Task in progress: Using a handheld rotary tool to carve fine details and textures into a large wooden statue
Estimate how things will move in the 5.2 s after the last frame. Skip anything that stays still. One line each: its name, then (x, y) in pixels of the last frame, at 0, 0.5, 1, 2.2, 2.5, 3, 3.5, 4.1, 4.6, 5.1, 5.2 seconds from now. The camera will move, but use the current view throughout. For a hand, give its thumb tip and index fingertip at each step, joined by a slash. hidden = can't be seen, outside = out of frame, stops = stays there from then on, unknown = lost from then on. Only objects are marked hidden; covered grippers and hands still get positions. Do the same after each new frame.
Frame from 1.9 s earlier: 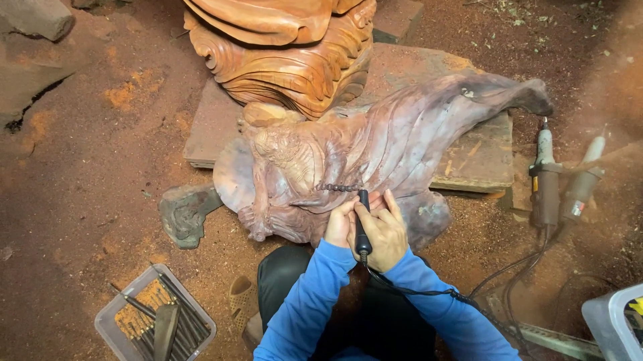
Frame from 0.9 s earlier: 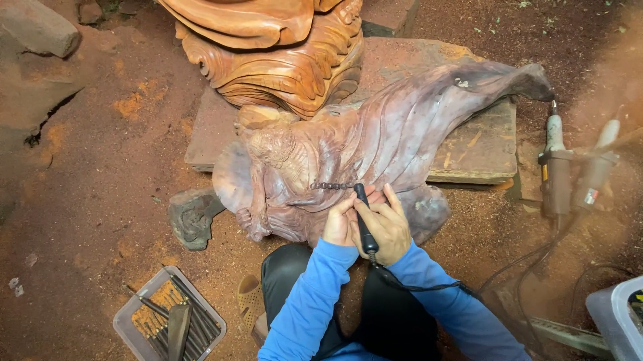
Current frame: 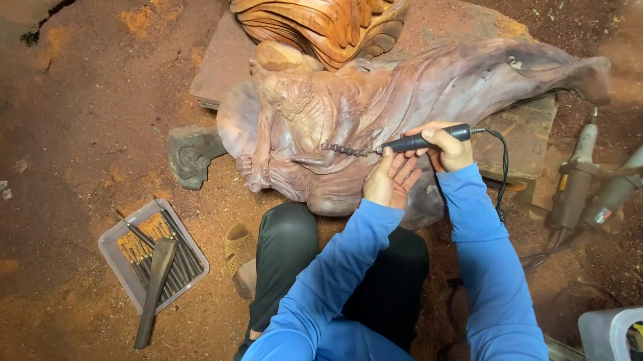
black corded rotary carving tool: (425, 139) (426, 139) (428, 139) (373, 199) (371, 199) (370, 200) (371, 200) (371, 201) (372, 202) (389, 200) (393, 198)
left hand: (387, 147)/(395, 145) (388, 147)/(399, 146) (387, 146)/(397, 145) (365, 169)/(370, 172) (367, 168)/(368, 169) (366, 166)/(370, 168) (366, 169)/(369, 169) (366, 168)/(366, 169) (366, 172)/(368, 171) (375, 174)/(382, 169) (377, 175)/(383, 169)
right hand: (427, 134)/(413, 127) (425, 135)/(411, 128) (429, 134)/(414, 127) (359, 201)/(360, 179) (357, 201)/(357, 181) (357, 202)/(357, 182) (357, 202)/(357, 183) (358, 203)/(358, 184) (358, 204)/(359, 186) (374, 206)/(374, 185) (380, 203)/(377, 182)

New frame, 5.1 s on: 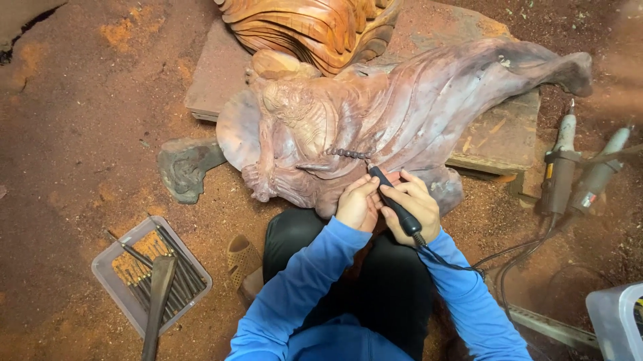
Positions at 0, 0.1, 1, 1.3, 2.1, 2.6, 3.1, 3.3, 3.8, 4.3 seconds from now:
black corded rotary carving tool: (395, 201) (399, 198) (401, 195) (405, 193) (417, 185) (438, 220) (513, 229) (527, 210) (526, 166) (446, 173)
left hand: (378, 175)/(384, 171) (379, 176)/(384, 171) (383, 174)/(386, 170) (385, 175)/(388, 170) (391, 177)/(394, 170) (407, 215)/(411, 206) (360, 288)/(366, 268) (330, 277)/(327, 250) (450, 187)/(455, 176) (411, 158)/(419, 152)
right hand: (384, 207)/(382, 187) (389, 204)/(385, 184) (392, 198)/(388, 183) (397, 196)/(394, 179) (415, 185)/(409, 170) (435, 232)/(434, 205) (509, 243)/(507, 218) (524, 224)/(522, 201) (519, 181)/(514, 157) (453, 176)/(440, 159)

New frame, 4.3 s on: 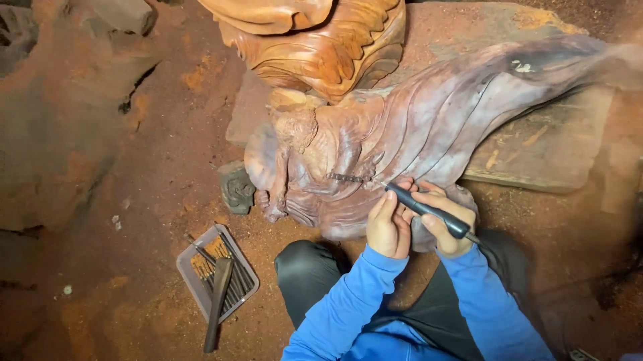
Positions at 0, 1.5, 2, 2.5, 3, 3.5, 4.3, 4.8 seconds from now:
black corded rotary carving tool: (427, 210) (411, 207) (420, 200) (419, 199) (419, 198) (418, 201) (414, 204) (407, 210)
left hand: (392, 191)/(406, 183) (383, 185)/(400, 179) stops
right hand: (424, 216)/(416, 195) (404, 211)/(400, 192) (411, 201)/(404, 187) (410, 198)/(404, 187) (411, 198)/(405, 187) (409, 200)/(403, 188) (405, 204)/(401, 190) (396, 211)/(394, 195)

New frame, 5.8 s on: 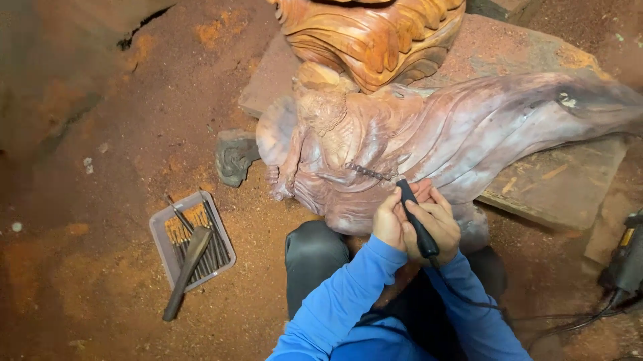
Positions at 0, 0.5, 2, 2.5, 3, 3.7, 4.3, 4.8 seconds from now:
black corded rotary carving tool: (418, 219) (406, 215) (435, 196) (430, 195) (432, 196) (439, 195) (434, 198) (429, 197)
left hand: (394, 186)/(416, 183) (393, 182)/(414, 180) (407, 174)/(416, 170) (397, 178)/(408, 174) (403, 176)/(413, 171) (410, 174)/(419, 170) stops
right hand: (403, 222)/(405, 202) (385, 219)/(389, 202) (428, 197)/(423, 182) (424, 200)/(418, 184) (422, 201)/(417, 185) (433, 198)/(427, 181) (420, 204)/(419, 186) (415, 205)/(414, 184)

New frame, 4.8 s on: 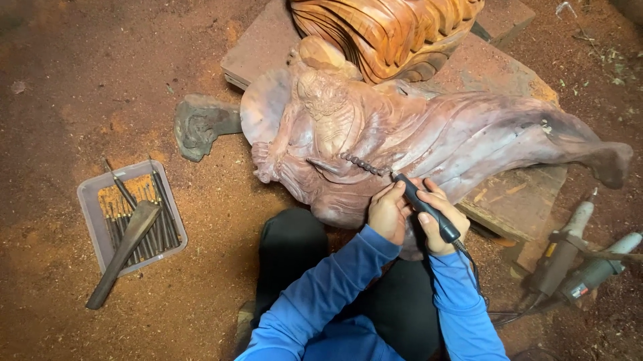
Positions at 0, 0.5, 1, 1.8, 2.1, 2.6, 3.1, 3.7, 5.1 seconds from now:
black corded rotary carving tool: (426, 208) (430, 204) (440, 192) (439, 193) (438, 193) (437, 194) (436, 195) (435, 194) (442, 191)
left hand: (404, 181)/(409, 178) (406, 179)/(412, 179) (411, 170)/(415, 170) (410, 170)/(412, 166) (411, 170)/(413, 166) (411, 171)/(414, 167) (412, 170)/(413, 167) stops
right hand: (421, 214)/(419, 194) (426, 207)/(422, 189) (431, 182)/(425, 172) (424, 182)/(421, 172) (423, 185)/(421, 175) (423, 184)/(421, 175) (421, 185)/(421, 176) (421, 185)/(421, 177) (427, 181)/(426, 172)

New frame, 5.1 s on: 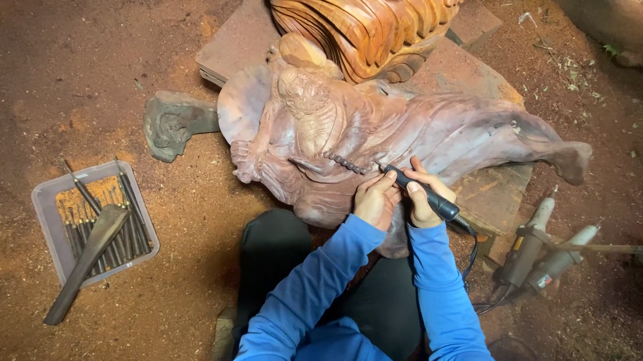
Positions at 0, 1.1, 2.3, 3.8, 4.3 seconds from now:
black corded rotary carving tool: (422, 192) (433, 187) (428, 170) (429, 174) (427, 189)
right hand: (409, 181)/(407, 172) (427, 179)/(417, 169) (417, 165)/(411, 157) (415, 168)/(410, 160) (458, 196)/(440, 173)

